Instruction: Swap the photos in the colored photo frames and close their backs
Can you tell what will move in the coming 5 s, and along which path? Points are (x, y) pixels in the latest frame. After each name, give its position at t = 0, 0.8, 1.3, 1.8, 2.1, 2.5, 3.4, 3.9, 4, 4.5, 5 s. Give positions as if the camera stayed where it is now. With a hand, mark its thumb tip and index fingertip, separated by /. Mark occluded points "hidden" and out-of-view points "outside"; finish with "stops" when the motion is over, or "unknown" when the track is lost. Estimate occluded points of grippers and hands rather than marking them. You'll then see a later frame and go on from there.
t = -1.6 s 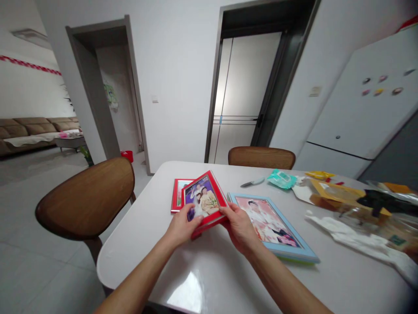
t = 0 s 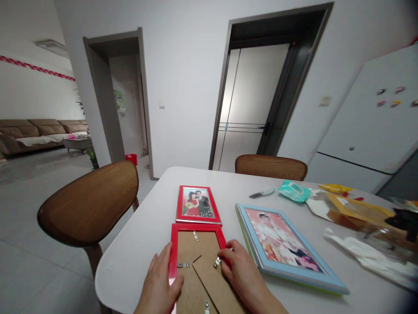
larger red photo frame: (202, 270) (200, 282) (202, 281) (202, 281) (201, 281) (204, 284) (210, 282) (219, 280) (217, 282) (211, 280) (213, 281)
larger brown backing board: (202, 270) (197, 281) (199, 282) (200, 281) (199, 281) (203, 278) (141, 268) (137, 270) stops
purple wedding photo with cream backing sheet: hidden hidden hidden hidden hidden hidden (209, 280) (216, 271) (213, 270) (170, 272) (174, 276)
left hand: (175, 276)/(171, 245) (176, 275)/(174, 244) (177, 274)/(175, 246) (177, 274)/(175, 244) (177, 274)/(174, 245) (184, 269)/(179, 253) (130, 254)/(127, 248) (242, 284)/(221, 236) (242, 280)/(225, 232) (148, 263)/(143, 233) (148, 275)/(152, 248)
right hand: (223, 260)/(217, 261) (195, 243)/(190, 236) (184, 259)/(183, 260) outside (207, 291)/(202, 270) (212, 282)/(203, 264) (235, 269)/(231, 241) (238, 256)/(238, 232) (236, 256)/(236, 231) (237, 264)/(232, 247) (230, 265)/(227, 252)

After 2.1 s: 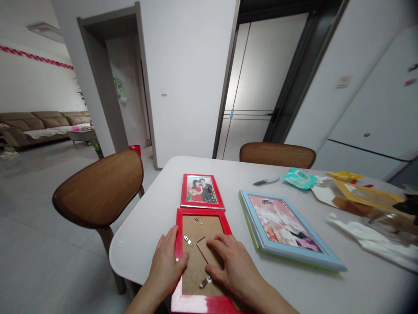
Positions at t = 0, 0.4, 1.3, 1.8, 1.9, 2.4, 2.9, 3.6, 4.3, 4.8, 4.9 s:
larger red photo frame: (205, 256) (208, 259) (214, 258) (222, 256) (221, 257) (215, 256) (217, 257) (218, 261) stops
larger brown backing board: (204, 255) (207, 252) (150, 244) stops
purple wedding photo with cream backing sheet: hidden hidden (213, 256) (219, 249) (217, 248) (176, 250) (180, 253) (178, 218) (219, 254) (222, 252) (223, 251)
left hand: (183, 251)/(179, 226) (189, 246)/(185, 233) (139, 234)/(136, 229) (244, 259)/(225, 218) (244, 255)/(228, 214) (156, 240)/(150, 215) (156, 251)/(159, 229) (191, 247)/(186, 213) (198, 260)/(196, 229) (202, 284)/(201, 250) (204, 287)/(202, 251)
right hand: (211, 265)/(206, 248) (216, 258)/(207, 242) (237, 248)/(234, 223) (241, 235)/(242, 214) (239, 235)/(239, 214) (239, 243)/(235, 228) (233, 243)/(230, 233) (185, 218)/(184, 207) (232, 241)/(223, 226) (234, 239)/(224, 225) (233, 237)/(224, 224)

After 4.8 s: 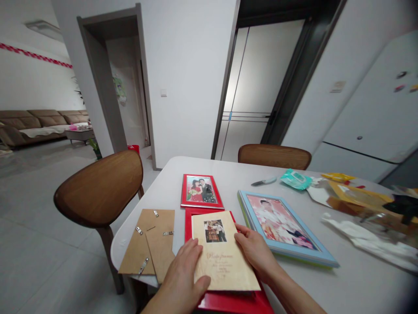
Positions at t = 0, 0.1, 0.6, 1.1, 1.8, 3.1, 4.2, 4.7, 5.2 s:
larger red photo frame: (219, 258) (219, 258) (219, 258) (217, 253) (217, 254) (216, 251) (214, 249) stops
larger brown backing board: (151, 242) (151, 242) (151, 242) (151, 242) (147, 246) (218, 251) (216, 248) (214, 249) (211, 247)
left hand: (204, 280)/(202, 248) (205, 283)/(203, 249) (208, 294)/(205, 253) (214, 289)/(210, 268) (132, 274)/(139, 249) outside/(208, 275) outside/(206, 278) outside/(205, 283) outside/(204, 284)
right hand: (234, 237)/(224, 223) (233, 235)/(224, 223) (231, 233)/(226, 223) (230, 238)/(228, 235) (156, 279)/(158, 251) (235, 244)/(228, 242) (225, 288)/(212, 288) (197, 237)/(193, 241) (195, 239)/(189, 241)

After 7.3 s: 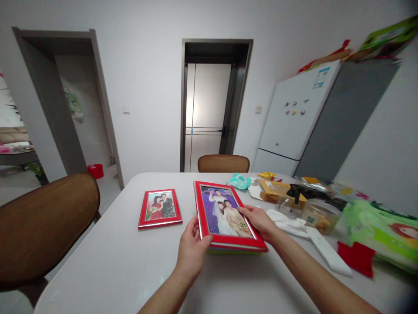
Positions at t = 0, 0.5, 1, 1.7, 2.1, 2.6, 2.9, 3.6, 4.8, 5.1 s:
larger red photo frame: (225, 215) (226, 218) (219, 209) stops
smaller red photo frame: (160, 208) (160, 208) (160, 208) (163, 238) (158, 276) (133, 241) (150, 246) (161, 247) stops
purple wedding photo with cream backing sheet: (225, 213) (225, 217) (219, 207) stops
smaller brown backing board: hidden hidden hidden hidden hidden (112, 255) (131, 248) (144, 248) (144, 250) (148, 248)
photo of couple in red dress and dark suit: (160, 206) (160, 206) (160, 206) (163, 235) (158, 270) hidden hidden hidden hidden hidden
left hand: (213, 233)/(203, 213) (215, 241)/(208, 223) (203, 235)/(203, 210) (176, 280)/(167, 254) outside/(174, 306) (125, 266)/(110, 245) (127, 282)/(117, 252) (140, 295)/(138, 263) (142, 299)/(141, 287) (143, 299)/(142, 287)
right hand: (237, 208)/(236, 210) (237, 211)/(237, 212) (242, 218)/(238, 214) (181, 237)/(179, 226) (186, 246)/(187, 234) (152, 259)/(154, 239) (154, 264)/(154, 245) (161, 268)/(154, 259) (149, 243)/(147, 243) (140, 241)/(142, 244)

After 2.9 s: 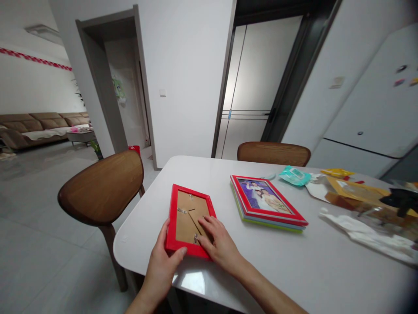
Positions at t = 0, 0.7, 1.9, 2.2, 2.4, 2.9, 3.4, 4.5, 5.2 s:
smaller red photo frame: (193, 220) (201, 223) (201, 225) (202, 224) (202, 226) (203, 224) (204, 224) (213, 226) (208, 223)
smaller brown backing board: (193, 218) (200, 220) (198, 222) (199, 221) (198, 223) (198, 221) (198, 218) (149, 230) (147, 226)
left hand: (182, 245)/(170, 218) (189, 257)/(185, 231) (190, 261)/(190, 252) (191, 262)/(190, 252) (190, 262)/(190, 251) (192, 260)/(192, 250) (194, 251)/(188, 227) (161, 227)/(158, 213) (226, 222)/(212, 199)
right hand: (201, 236)/(199, 220) (206, 242)/(199, 232) (193, 217)/(191, 217) (185, 214)/(185, 216) (193, 206)/(194, 206) (199, 207)/(198, 200) (209, 228)/(206, 219) (230, 222)/(234, 207) (225, 215)/(223, 201)

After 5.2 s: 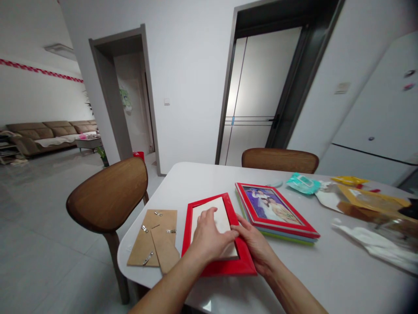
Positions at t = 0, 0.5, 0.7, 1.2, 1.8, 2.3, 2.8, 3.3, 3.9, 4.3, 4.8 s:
smaller red photo frame: (214, 234) (216, 240) (220, 241) (218, 240) (218, 240) (218, 240) (218, 240) (218, 240) (215, 238) (215, 238) (210, 240)
photo of couple in red dress and dark suit: (213, 229) (186, 222) (185, 235) (189, 236) (188, 211) (224, 234) (219, 235) (216, 235) (214, 236) (215, 235) (209, 239)
left hand: (232, 232)/(217, 208) (180, 218)/(179, 197) (167, 233)/(166, 214) (169, 240)/(171, 225) (184, 236)/(190, 215) (199, 238)/(192, 221) (210, 269)/(206, 241) (210, 265)/(210, 248) (206, 255)/(198, 230) (194, 247)/(195, 221) (170, 249)/(172, 225)
right hand: (231, 225)/(229, 210) (235, 234)/(235, 223) (239, 235)/(238, 226) (228, 234)/(226, 224) (195, 209)/(191, 208) (234, 230)/(226, 218) (231, 228)/(222, 218) (227, 225)/(228, 226) (231, 235)/(229, 228) (237, 240)/(231, 228) (219, 240)/(216, 225)

